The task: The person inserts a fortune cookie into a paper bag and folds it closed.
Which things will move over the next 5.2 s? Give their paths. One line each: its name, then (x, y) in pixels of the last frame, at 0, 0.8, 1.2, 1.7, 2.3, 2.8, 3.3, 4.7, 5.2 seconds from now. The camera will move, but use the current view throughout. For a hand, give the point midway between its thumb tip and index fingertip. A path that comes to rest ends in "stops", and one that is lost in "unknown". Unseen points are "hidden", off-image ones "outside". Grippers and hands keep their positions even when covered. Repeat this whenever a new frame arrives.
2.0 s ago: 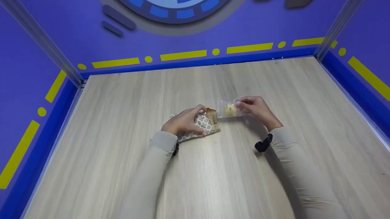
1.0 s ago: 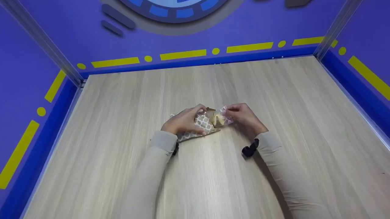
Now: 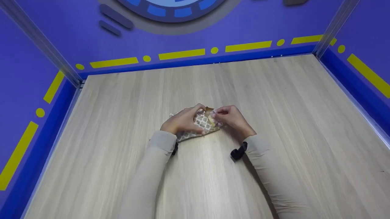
right hand: (216, 117) (221, 117) (222, 114) (221, 118) (214, 119) (218, 117) (220, 109) (220, 106) (218, 119)

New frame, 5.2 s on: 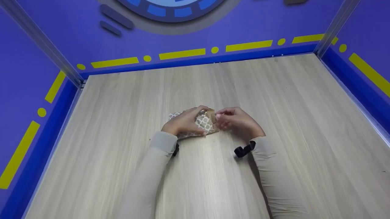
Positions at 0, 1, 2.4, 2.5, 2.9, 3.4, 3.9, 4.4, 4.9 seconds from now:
wrapped fortune cookie: hidden hidden (210, 98) (210, 99) (211, 104) (213, 105) (213, 104) (209, 107) hidden
patterned paper bag: (195, 123) (195, 123) (208, 112) stops
left hand: (210, 123) (207, 112) (196, 100) (195, 101) (197, 104) (202, 106) stops
right hand: (218, 119) (216, 124) (228, 96) (228, 96) (224, 98) (223, 99) (221, 100) (218, 106) (219, 103)

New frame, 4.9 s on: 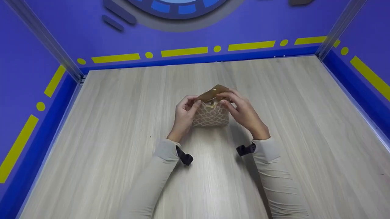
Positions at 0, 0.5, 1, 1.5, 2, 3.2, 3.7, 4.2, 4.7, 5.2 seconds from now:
patterned paper bag: (211, 112) (211, 114) (211, 118) (211, 120) (212, 123) (212, 126) (210, 130) (209, 134) (210, 131) (209, 131)
left hand: (203, 102) (201, 103) (200, 102) (200, 103) (201, 104) (203, 105) (200, 110) (198, 114) (203, 113) (203, 113)
right hand: (221, 102) (223, 102) (227, 97) (226, 100) (226, 103) (223, 105) (223, 110) (222, 114) (221, 111) (211, 113)

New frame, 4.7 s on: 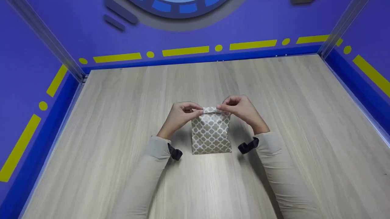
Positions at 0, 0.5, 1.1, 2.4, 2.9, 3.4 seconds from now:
right hand: (222, 110) (212, 112) (211, 113) (224, 113) (225, 112) (227, 109)

